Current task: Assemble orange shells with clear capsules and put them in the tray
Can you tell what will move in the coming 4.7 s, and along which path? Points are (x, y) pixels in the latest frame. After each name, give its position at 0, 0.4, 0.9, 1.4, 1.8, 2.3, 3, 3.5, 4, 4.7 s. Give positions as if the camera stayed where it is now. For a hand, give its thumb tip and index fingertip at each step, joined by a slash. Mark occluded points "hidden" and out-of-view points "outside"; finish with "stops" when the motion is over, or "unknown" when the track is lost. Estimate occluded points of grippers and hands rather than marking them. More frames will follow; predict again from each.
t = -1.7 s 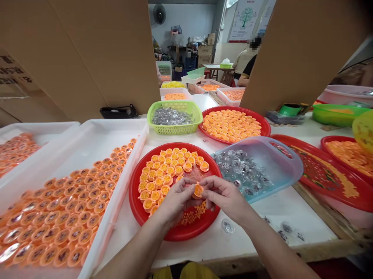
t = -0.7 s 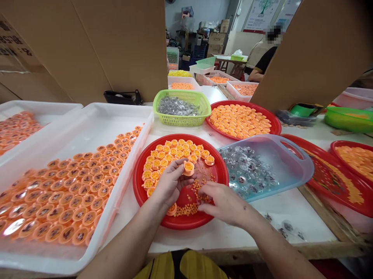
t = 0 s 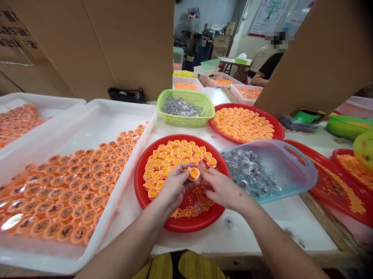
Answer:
orange plastic shell: (194, 174) (190, 172) (198, 180) (189, 169) (191, 171) (207, 183) stops
clear printed capsule: hidden hidden hidden hidden hidden (215, 181) (210, 183) (212, 182) (212, 184) (207, 183)
left hand: (192, 172)/(193, 167) (190, 171)/(190, 166) (198, 178)/(199, 173) (187, 167)/(191, 162) (189, 169)/(192, 164) (207, 180)/(209, 178) (211, 184)/(209, 182) (212, 189)/(209, 177) (212, 189)/(209, 178) (213, 186)/(209, 180)
right hand: (210, 187)/(201, 183) (206, 194)/(199, 191) (206, 178)/(199, 175) (203, 204)/(201, 200) (202, 205)/(199, 203) (214, 183)/(213, 179) (214, 186)/(207, 178) (215, 188)/(209, 179) (214, 189)/(211, 181) (208, 190)/(209, 182)

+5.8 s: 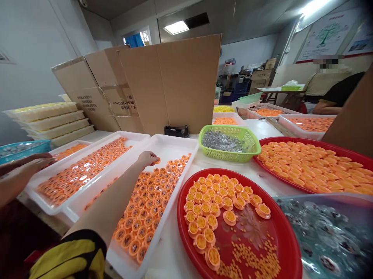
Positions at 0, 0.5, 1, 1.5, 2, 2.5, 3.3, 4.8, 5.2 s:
orange plastic shell: (230, 218) (230, 218) (230, 218) (235, 224) (252, 229) (241, 226) (248, 227) (260, 243) (260, 243)
clear printed capsule: hidden hidden hidden hidden hidden outside outside (263, 243) (263, 244)
left hand: (162, 157)/(158, 158) (162, 165)/(160, 167) (191, 176)/(191, 172) (233, 226)/(235, 223) (268, 240)/(257, 227) (240, 219)/(243, 215) (245, 221)/(249, 217) (261, 236)/(266, 231) (268, 248)/(264, 228)

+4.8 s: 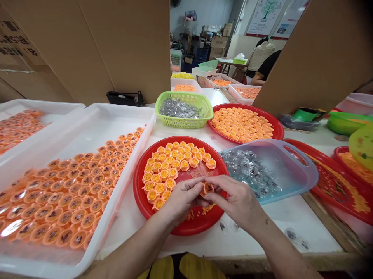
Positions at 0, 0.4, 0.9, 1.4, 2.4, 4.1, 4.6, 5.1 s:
orange plastic shell: (206, 188) (206, 188) (206, 187) (206, 187) (206, 187) (94, 133) (93, 150) hidden
clear printed capsule: (209, 188) (209, 188) (209, 187) (209, 189) (209, 189) (94, 132) (92, 149) hidden
left hand: (207, 183)/(212, 177) (211, 189)/(210, 176) (209, 189)/(210, 182) (209, 190)/(209, 181) (211, 189)/(210, 180) (103, 132)/(99, 131) (96, 146)/(93, 148) (169, 171)/(168, 165)

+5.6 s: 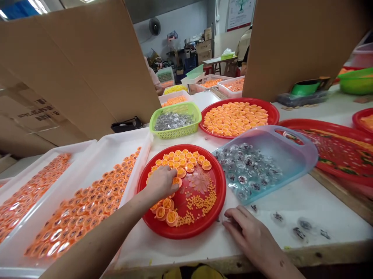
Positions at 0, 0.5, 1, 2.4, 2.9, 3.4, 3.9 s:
orange plastic shell: (177, 182) (201, 190) (198, 183) (194, 194) (194, 196) stops
clear printed capsule: (219, 219) (224, 221) (234, 214) (195, 191) (190, 193) (192, 193) (192, 195)
left hand: (176, 183)/(175, 180) (208, 195)/(206, 186) (199, 179)/(199, 179) (192, 183)/(200, 188) (195, 188)/(201, 188) (194, 189)/(202, 185) (194, 188)/(202, 190)
right hand: (228, 220)/(226, 221) (227, 221)/(226, 231) (240, 211)/(236, 215) (199, 195)/(193, 189) (196, 196)/(189, 188) (201, 195)/(194, 189) (201, 197)/(193, 189)

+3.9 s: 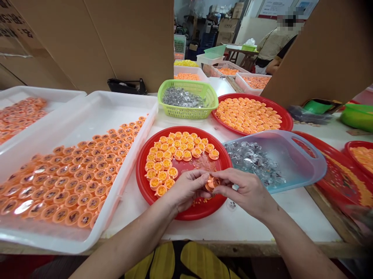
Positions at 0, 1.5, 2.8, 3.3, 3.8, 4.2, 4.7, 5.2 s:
orange plastic shell: (212, 184) (211, 184) (130, 129) (86, 140) hidden hidden hidden hidden
orange plastic shell: (187, 156) (187, 156) (187, 156) (187, 156) (187, 156) (188, 159) (208, 173) (213, 178)
clear printed capsule: (214, 183) (213, 184) (131, 129) (86, 139) hidden hidden hidden hidden
clear printed capsule: (232, 205) (232, 205) (232, 205) (232, 205) (232, 205) (232, 205) (238, 211) (232, 200)
left hand: (212, 175)/(216, 179) (213, 175)/(221, 181) (134, 133)/(131, 129) (92, 134)/(90, 139) (163, 146)/(163, 143) (186, 160)/(190, 155) (210, 179)/(210, 170) (221, 188)/(214, 177)

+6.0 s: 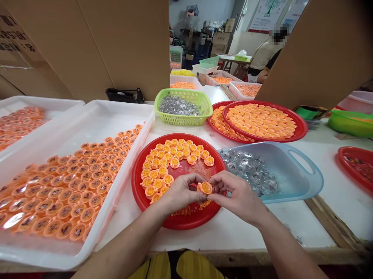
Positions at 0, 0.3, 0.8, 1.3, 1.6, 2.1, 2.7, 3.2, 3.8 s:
orange plastic shell: (206, 188) (200, 181) (202, 182) (202, 187) (203, 185) (204, 188) stops
clear printed capsule: (214, 187) (221, 187) (213, 181) (205, 186) (207, 185) (208, 188) stops
left hand: (209, 198)/(207, 187) (201, 187)/(199, 179) (208, 191)/(205, 180) (209, 195)/(209, 186) (211, 195)/(207, 181) (210, 199)/(208, 186) (212, 196)/(209, 182) (205, 192)/(208, 182) (203, 194)/(208, 185)
right hand: (210, 194)/(211, 189) (218, 194)/(219, 185) (213, 189)/(212, 180) (208, 191)/(200, 182) (207, 190)/(203, 185) (208, 191)/(202, 183) (209, 190)/(206, 185) (207, 190)/(205, 183) (208, 192)/(206, 180)

